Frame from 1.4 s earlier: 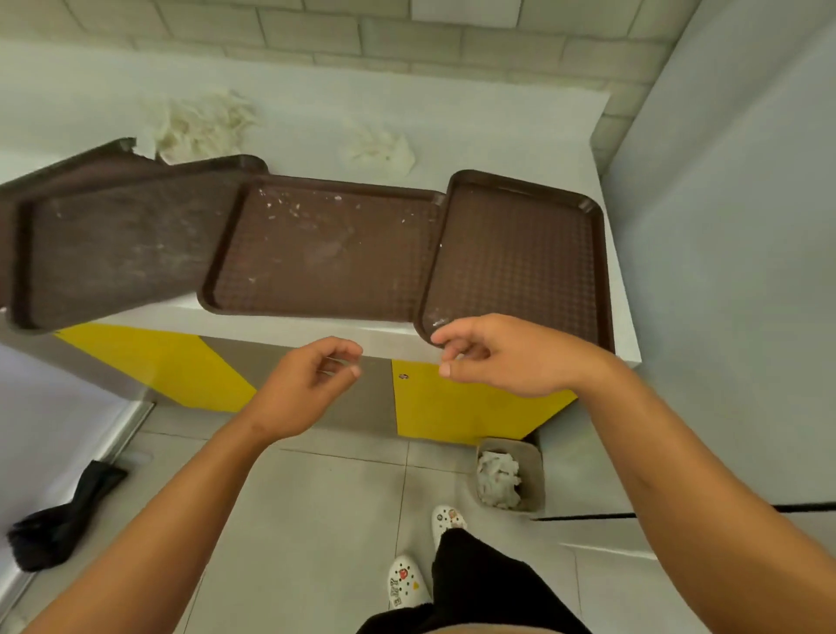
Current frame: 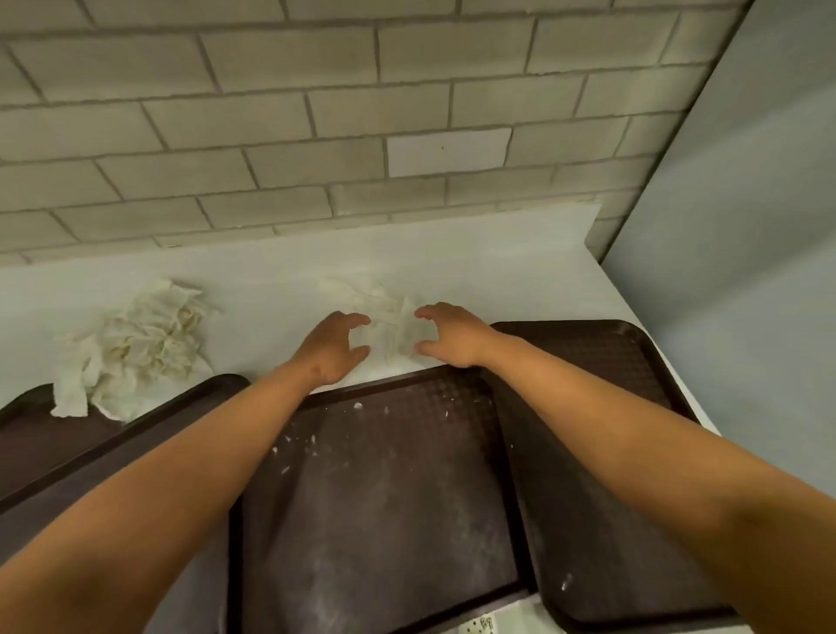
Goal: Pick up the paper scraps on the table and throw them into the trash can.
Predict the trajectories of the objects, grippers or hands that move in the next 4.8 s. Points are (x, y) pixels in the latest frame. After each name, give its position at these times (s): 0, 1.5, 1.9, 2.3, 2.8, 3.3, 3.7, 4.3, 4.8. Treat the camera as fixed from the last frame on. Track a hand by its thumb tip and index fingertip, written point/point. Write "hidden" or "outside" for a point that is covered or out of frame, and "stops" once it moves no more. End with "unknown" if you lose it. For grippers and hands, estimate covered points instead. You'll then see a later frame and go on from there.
long twisted white paper scrap: (385, 320) (385, 296) (404, 274) (429, 307) (413, 312) (431, 383) (462, 478) outside outside
left hand: (369, 348)/(367, 321) (345, 285)/(349, 287) (353, 314)/(352, 315) (369, 343)/(376, 344) (364, 325)/(362, 316) (390, 403)/(384, 398) (396, 495)/(390, 488) outside outside
right hand: (411, 347)/(416, 312) (433, 279)/(428, 277) (457, 255)/(450, 256) (479, 292)/(470, 295) (468, 301)/(460, 297) (476, 375)/(475, 373) (516, 457)/(506, 452) outside outside

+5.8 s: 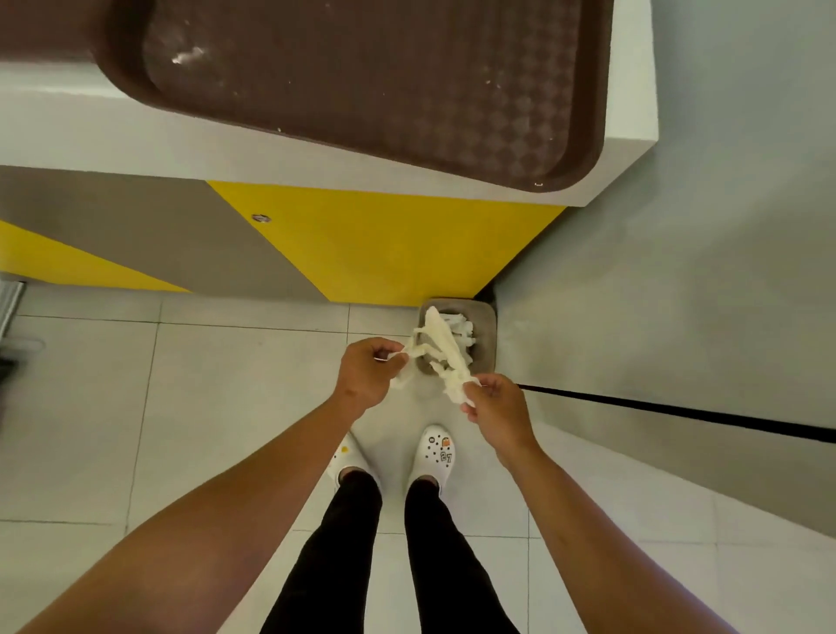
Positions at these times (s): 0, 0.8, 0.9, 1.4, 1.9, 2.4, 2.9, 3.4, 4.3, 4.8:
long twisted white paper scrap: (440, 350) (463, 333) (450, 330) (450, 330) hidden hidden hidden hidden hidden hidden
left hand: (403, 357)/(401, 354) (448, 334)/(445, 328) (444, 332)/(439, 324) (397, 352)/(397, 346) (193, 358)/(206, 318) outside outside outside outside outside
right hand: (467, 389)/(467, 385) (483, 347)/(479, 351) (485, 347)/(479, 352) (422, 357)/(428, 350) (232, 344)/(249, 300) outside outside outside outside outside

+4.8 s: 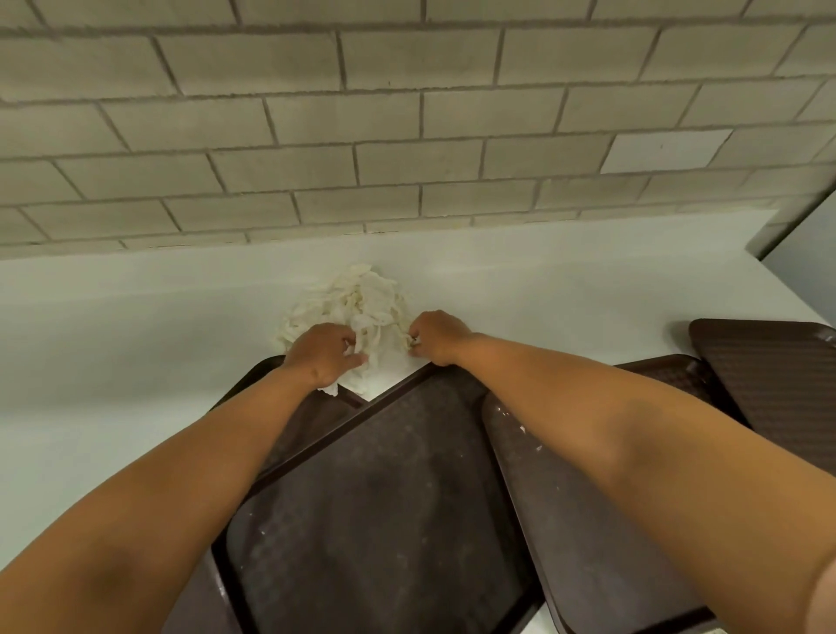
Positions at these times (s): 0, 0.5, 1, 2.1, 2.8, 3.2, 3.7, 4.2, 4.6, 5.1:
crumpled white paper scrap with tail: (362, 337) (377, 337) (393, 278) (515, 380) outside outside outside outside outside outside
crumpled white paper scrap: (405, 337) (431, 305) (471, 249) (614, 397) outside outside outside outside outside outside
left hand: (366, 356)/(352, 344) (371, 344)/(366, 345) (385, 274)/(375, 283) (513, 374)/(517, 382) outside outside outside outside outside outside
right hand: (411, 350)/(421, 348) (441, 312)/(463, 315) (473, 251)/(486, 262) (624, 404)/(611, 399) outside outside outside outside outside outside

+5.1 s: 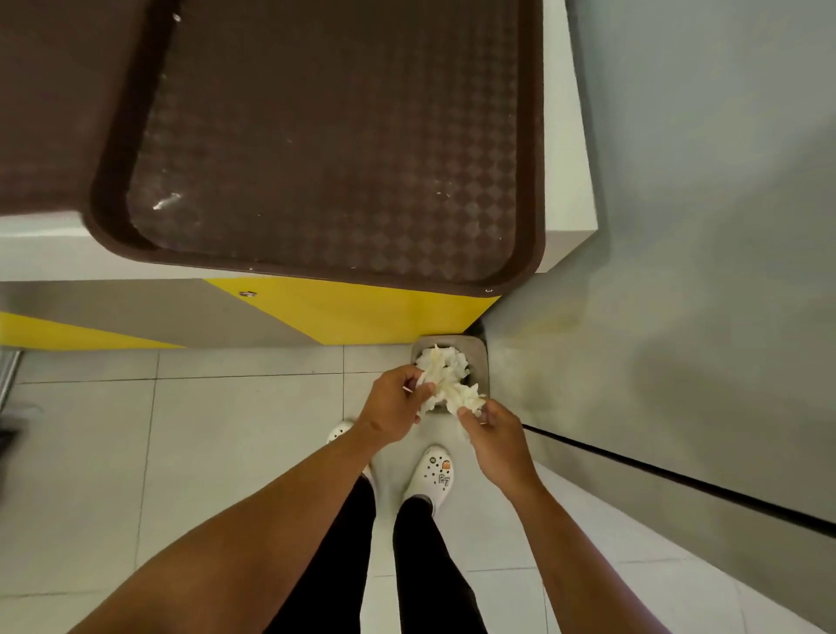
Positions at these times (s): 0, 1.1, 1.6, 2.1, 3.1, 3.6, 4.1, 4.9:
left hand: (431, 386)/(424, 395) (405, 383)/(406, 368) (90, 371)/(105, 341) outside outside outside outside outside
right hand: (461, 409)/(461, 418) (435, 379)/(435, 354) (119, 398)/(123, 320) outside outside outside outside outside

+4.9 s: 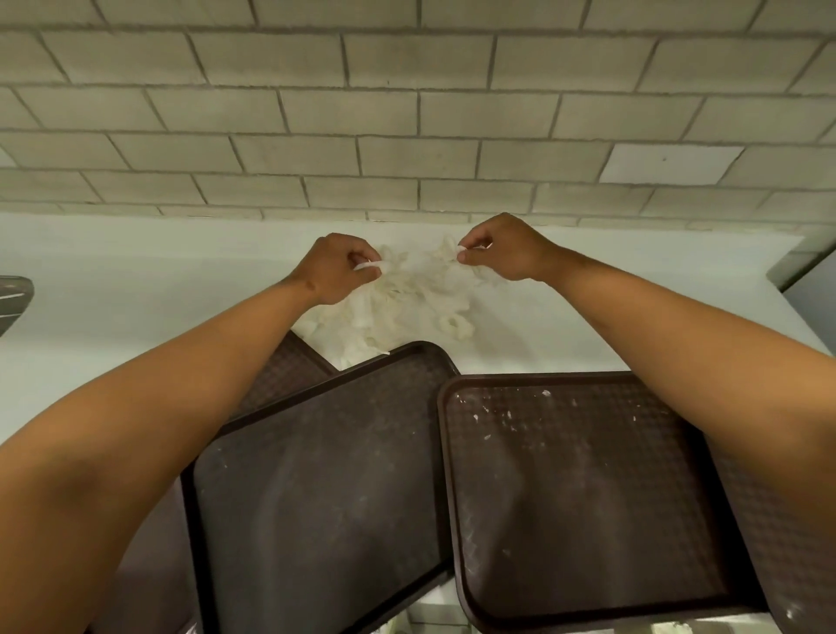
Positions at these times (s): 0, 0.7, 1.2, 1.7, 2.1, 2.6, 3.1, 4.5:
ragged white paper strips: (392, 281) (414, 290) (450, 352) (513, 423) (604, 536) outside outside outside
torn white paper scrap: (456, 264) (478, 266) (529, 332) (597, 407) (701, 523) outside outside outside
left hand: (378, 272)/(378, 266) (404, 273)/(400, 266) (438, 336)/(437, 331) (499, 413)/(498, 407) (591, 524)/(591, 514) outside outside outside
right hand: (461, 257)/(462, 258) (487, 259)/(483, 251) (538, 326)/(532, 327) (603, 400)/(594, 400) (705, 516)/(692, 515) outside outside outside

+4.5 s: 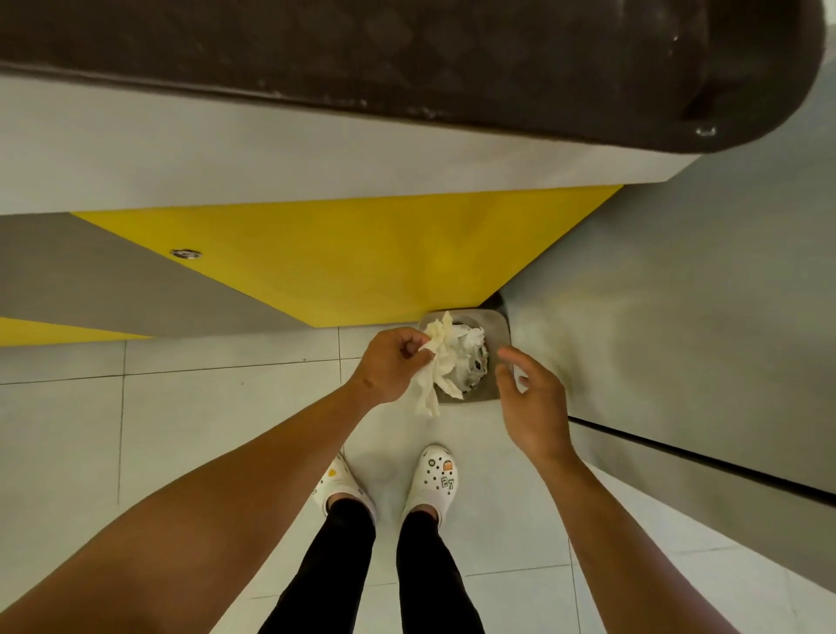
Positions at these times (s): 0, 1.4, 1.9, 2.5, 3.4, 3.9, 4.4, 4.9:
left hand: (426, 357)/(427, 353) outside unknown

